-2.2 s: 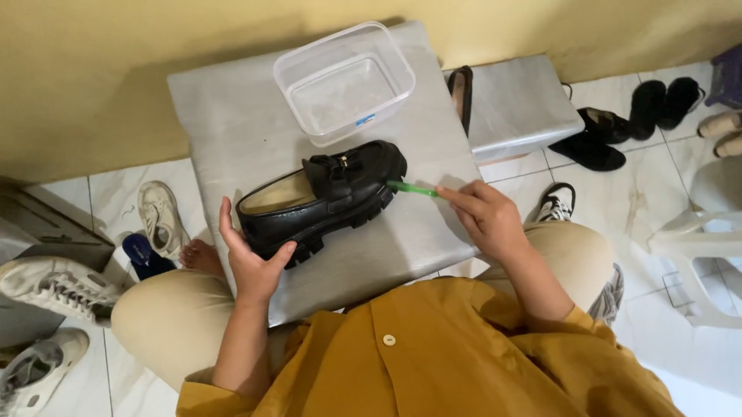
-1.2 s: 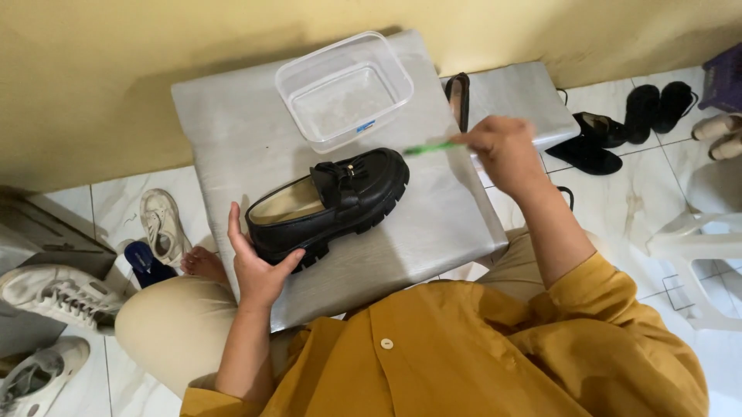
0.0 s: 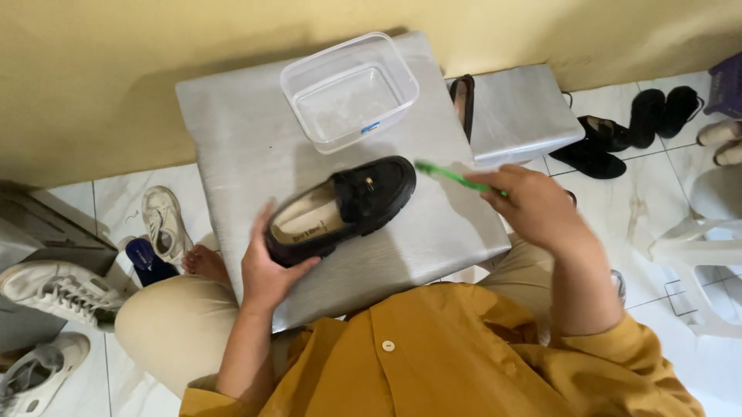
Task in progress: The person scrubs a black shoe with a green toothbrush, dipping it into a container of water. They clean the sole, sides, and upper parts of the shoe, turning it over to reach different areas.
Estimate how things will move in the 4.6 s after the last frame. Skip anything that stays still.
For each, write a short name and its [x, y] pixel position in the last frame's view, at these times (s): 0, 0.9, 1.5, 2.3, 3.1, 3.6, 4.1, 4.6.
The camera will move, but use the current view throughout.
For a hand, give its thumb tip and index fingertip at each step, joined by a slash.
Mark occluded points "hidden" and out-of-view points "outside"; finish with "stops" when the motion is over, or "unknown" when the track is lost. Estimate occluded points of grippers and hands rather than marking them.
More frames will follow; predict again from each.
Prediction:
black leather loafer: [341, 211] [364, 239] [368, 242] [373, 243] [370, 241] [372, 239] stops
green toothbrush: [461, 180] [446, 207] [435, 233] [404, 248] [434, 229] [412, 246] [421, 243] [411, 274]
left hand: [321, 260]/[266, 202] [339, 269]/[347, 267] [345, 276]/[357, 273] [349, 272]/[355, 271] [345, 267]/[348, 265] [335, 266]/[346, 267] stops
right hand: [487, 193]/[471, 181] [464, 240]/[453, 214] [455, 259]/[442, 234] [430, 274]/[412, 254] [456, 260]/[441, 235] [441, 278]/[423, 246] [448, 277]/[429, 248] [439, 304]/[422, 274]

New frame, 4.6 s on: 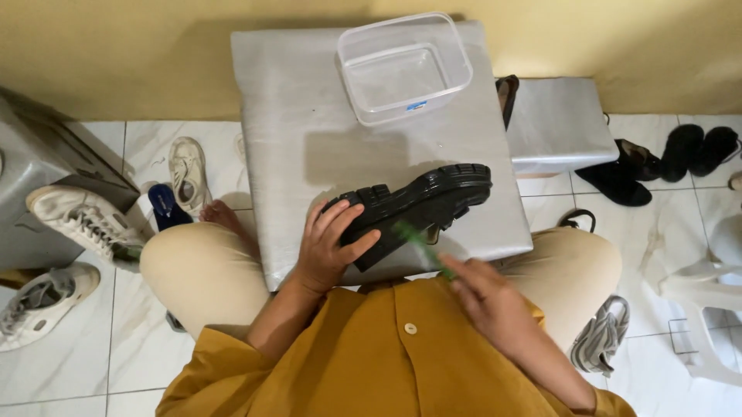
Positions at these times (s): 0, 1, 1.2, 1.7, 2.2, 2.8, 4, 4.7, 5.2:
black leather loafer: [408, 212] [406, 209] [404, 208] [407, 209] [408, 202] [360, 204] [349, 170] [323, 172] [311, 163]
green toothbrush: [432, 255] [425, 250] [501, 207] [483, 216] [471, 220] [520, 198] [405, 80] [424, 66] [453, 103]
left hand: [361, 232]/[375, 233] [356, 228]/[373, 228] [363, 229]/[374, 225] [363, 227]/[374, 224] [357, 223]/[369, 218] [323, 242]/[312, 181] [322, 167]/[261, 133] [295, 138]/[304, 88] [336, 227]/[288, 165]
right hand: [455, 288]/[443, 256] [453, 286]/[439, 251] [512, 240]/[507, 211] [496, 246]/[488, 219] [487, 253]/[479, 226] [535, 237]/[531, 204] [419, 86]/[413, 85] [444, 77]/[434, 67] [470, 125]/[465, 108]

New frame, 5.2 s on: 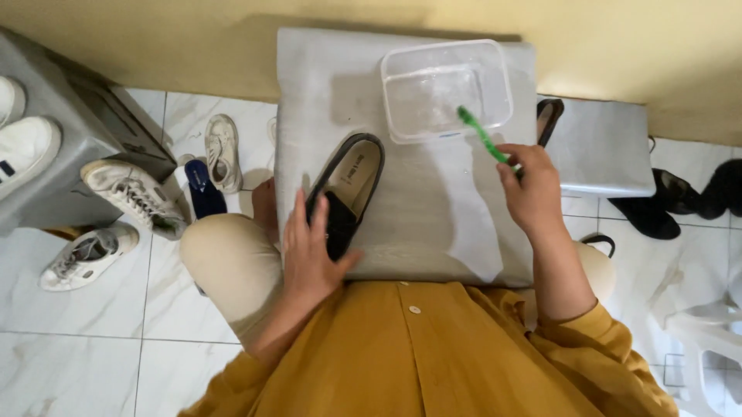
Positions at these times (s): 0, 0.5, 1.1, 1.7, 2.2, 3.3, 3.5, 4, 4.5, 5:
black leather loafer: [343, 197] [332, 219] [333, 228] [304, 231] [304, 231] [295, 231] [320, 222] [400, 206] [415, 208] [415, 210]
green toothbrush: [488, 141] [389, 230] [398, 214] [372, 166] [315, 179] [419, 171] [438, 191] [422, 218] [461, 186] [457, 176]
left hand: [358, 250]/[321, 193] [322, 278]/[287, 212] [335, 276]/[290, 208] [241, 240]/[173, 194] [172, 290]/[95, 277] [307, 284]/[261, 238] [320, 285]/[282, 223] [370, 260]/[358, 195] [400, 241]/[377, 184] [402, 246]/[388, 194]
right hand: [501, 166]/[499, 149] [416, 245]/[404, 229] [419, 228]/[408, 209] [399, 185]/[387, 170] [347, 192]/[335, 177] [444, 192]/[432, 173] [456, 212]/[448, 192] [446, 238]/[435, 219] [472, 210]/[463, 190] [471, 193]/[461, 179]

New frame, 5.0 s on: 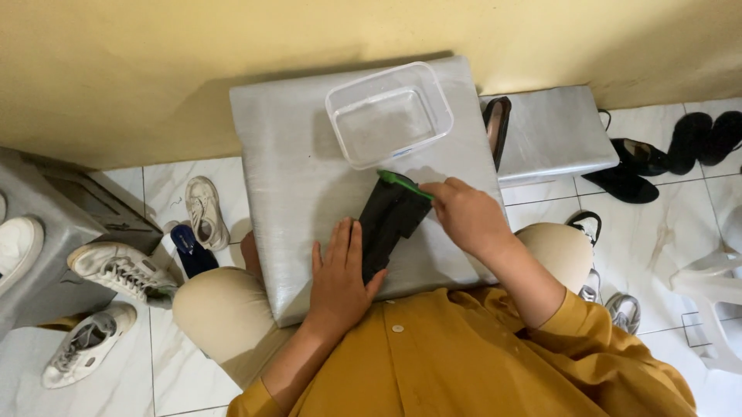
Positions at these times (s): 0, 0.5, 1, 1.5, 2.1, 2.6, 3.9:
black leather loafer: [386, 232] [387, 231] [373, 240] stops
green toothbrush: [420, 191] [422, 212] [393, 238] [390, 245] [407, 206] [424, 192] [353, 263]
left hand: [384, 269]/[357, 223] [382, 268]/[356, 222] [285, 272]/[235, 249] [299, 260]/[256, 238] [304, 258]/[266, 233] [306, 257]/[271, 232] [305, 255]/[274, 230]
right hand: [436, 204]/[424, 193] [443, 229]/[428, 215] [424, 250]/[408, 238] [421, 251]/[402, 243] [429, 221]/[415, 207] [442, 204]/[427, 191] [385, 249]/[365, 256]

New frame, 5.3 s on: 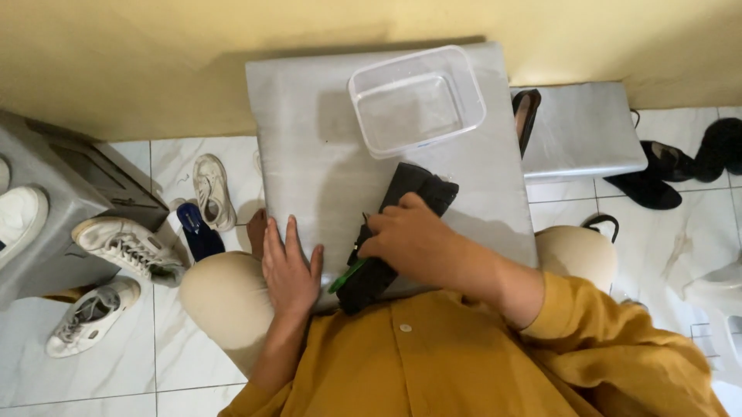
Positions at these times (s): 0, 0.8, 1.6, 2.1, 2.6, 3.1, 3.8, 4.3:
black leather loafer: [392, 237] [392, 237] [393, 240] [404, 251] [403, 222] stops
green toothbrush: [359, 264] [449, 216] [455, 229] [516, 214] [510, 218] [481, 232] [477, 209] [427, 222]
left hand: [319, 245]/[290, 217] [317, 247]/[288, 220] [362, 231]/[359, 214] [406, 248]/[394, 240] [366, 214]/[372, 201] [210, 269]/[175, 253] [258, 254]/[223, 229] [261, 253]/[229, 230]
right hand: [393, 248]/[371, 257] [470, 236]/[461, 224] [473, 246]/[462, 233] [539, 246]/[532, 224] [524, 247]/[518, 224] [504, 264]/[493, 232] [494, 237]/[483, 205] [451, 249]/[438, 220]

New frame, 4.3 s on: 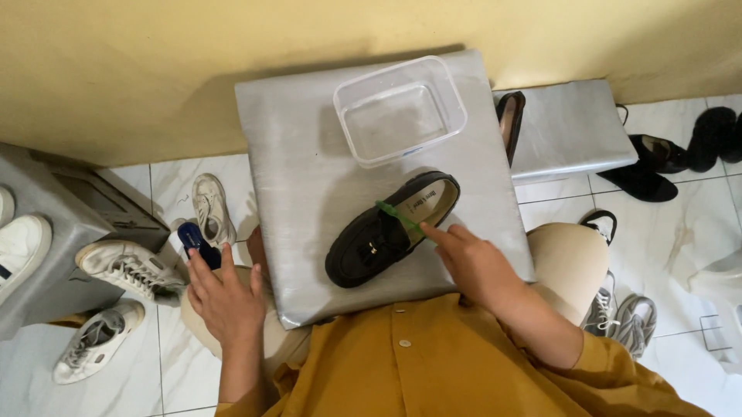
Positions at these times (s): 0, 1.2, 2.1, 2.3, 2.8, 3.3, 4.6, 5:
green toothbrush: [415, 227] [425, 232] [439, 188] [453, 181] [452, 202] [432, 217] [426, 194] [441, 227]
right hand: [441, 252]/[426, 224] [434, 233]/[424, 227] [491, 187]/[451, 195] [506, 182]/[479, 191] [498, 199]/[490, 215] [480, 219]/[464, 225] [459, 191]/[449, 200] [480, 216]/[443, 229]

